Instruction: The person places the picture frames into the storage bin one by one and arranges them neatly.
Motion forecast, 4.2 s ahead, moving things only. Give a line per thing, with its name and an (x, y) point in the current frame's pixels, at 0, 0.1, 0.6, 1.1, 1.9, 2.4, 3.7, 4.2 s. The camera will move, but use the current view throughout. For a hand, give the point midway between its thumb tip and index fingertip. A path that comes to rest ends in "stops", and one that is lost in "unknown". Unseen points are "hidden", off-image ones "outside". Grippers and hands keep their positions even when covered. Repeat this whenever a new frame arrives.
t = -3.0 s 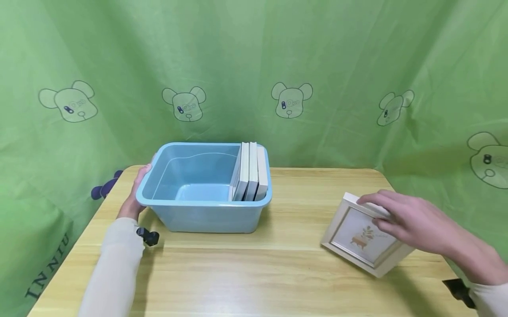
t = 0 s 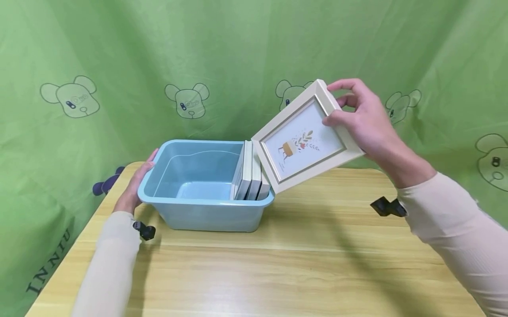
cream picture frame with floral print: (306, 137) (306, 137) (294, 130) (279, 125) (258, 134) (248, 143) (236, 167) (235, 173)
right hand: (337, 107) (336, 106) (329, 101) (313, 96) (284, 102) (270, 111) (253, 138) (251, 148)

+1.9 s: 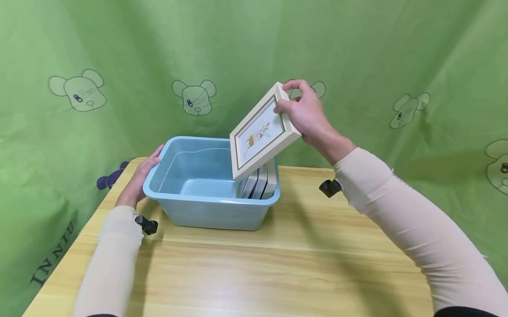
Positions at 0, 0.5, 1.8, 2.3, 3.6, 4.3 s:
cream picture frame with floral print: (264, 132) (253, 142) (241, 165) (239, 171) (238, 175) hidden
right hand: (291, 101) (277, 110) (258, 137) (256, 146) (256, 152) unknown

